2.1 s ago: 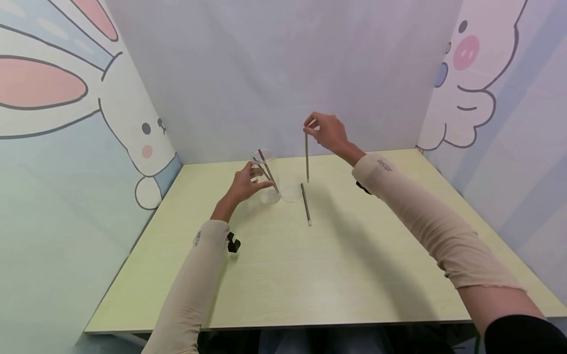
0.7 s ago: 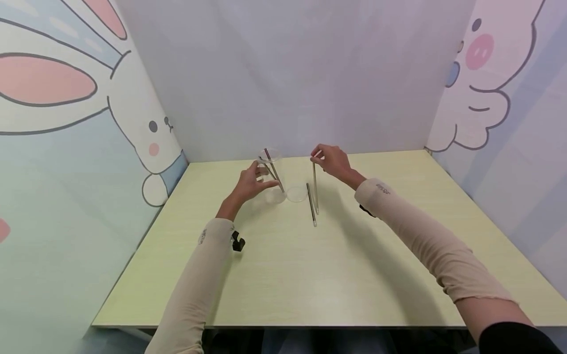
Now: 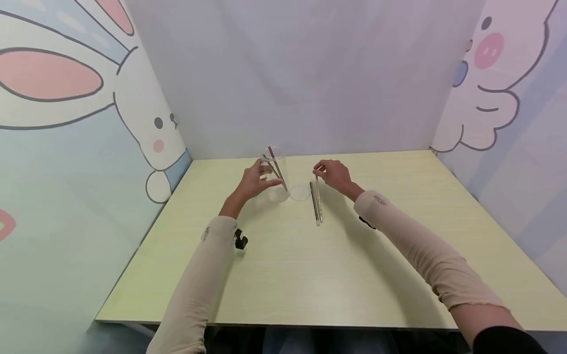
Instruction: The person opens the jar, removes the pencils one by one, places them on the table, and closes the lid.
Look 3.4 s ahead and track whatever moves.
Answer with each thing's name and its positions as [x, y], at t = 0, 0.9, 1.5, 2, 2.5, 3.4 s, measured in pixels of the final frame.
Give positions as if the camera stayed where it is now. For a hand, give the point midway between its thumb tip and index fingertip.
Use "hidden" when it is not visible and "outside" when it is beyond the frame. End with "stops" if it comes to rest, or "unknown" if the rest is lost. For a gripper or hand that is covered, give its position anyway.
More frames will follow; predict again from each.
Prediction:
right hand: [315, 171] [312, 182] [311, 182] [310, 174] [301, 157] [277, 142]

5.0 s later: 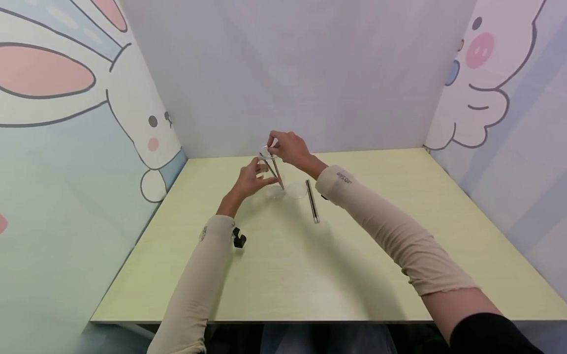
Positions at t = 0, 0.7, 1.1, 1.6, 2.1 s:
red striped pencil: [276, 167] [275, 167] [274, 161] [273, 148] [274, 135]
right hand: [268, 147] [266, 146] [266, 136] [267, 117] [267, 100]

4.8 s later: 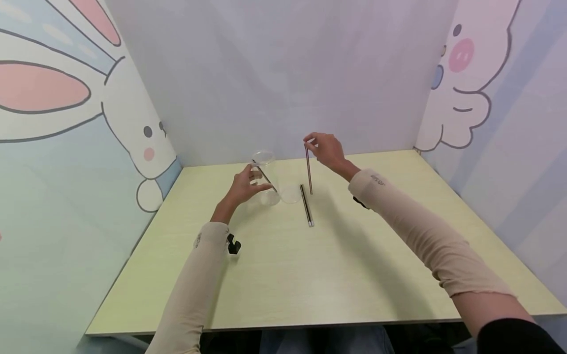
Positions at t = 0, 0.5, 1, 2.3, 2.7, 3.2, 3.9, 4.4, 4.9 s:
red striped pencil: [309, 169] [310, 181] [311, 186] [311, 198] [311, 203] stops
right hand: [304, 142] [304, 152] [306, 158] [306, 174] [304, 178] [305, 182] stops

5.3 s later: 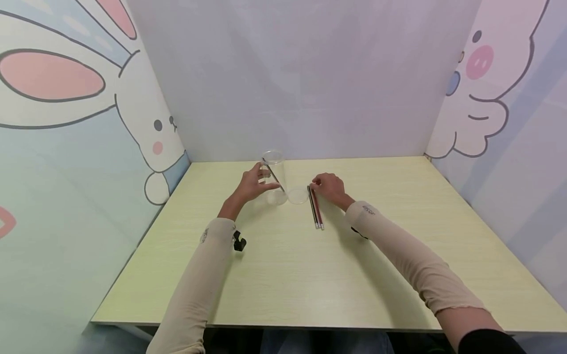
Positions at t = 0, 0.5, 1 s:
right hand: [312, 185] [310, 174] [303, 162]

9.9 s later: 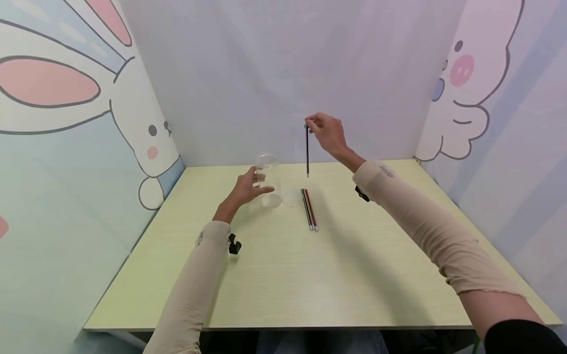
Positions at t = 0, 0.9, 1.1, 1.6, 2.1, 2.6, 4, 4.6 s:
dark blue pencil: [307, 149] [311, 174] [312, 178] [312, 183] [312, 195] [314, 204] [314, 209] [315, 211]
right hand: [306, 119] [309, 147] [310, 151] [309, 155] [308, 168] [309, 177] [309, 188] [308, 190]

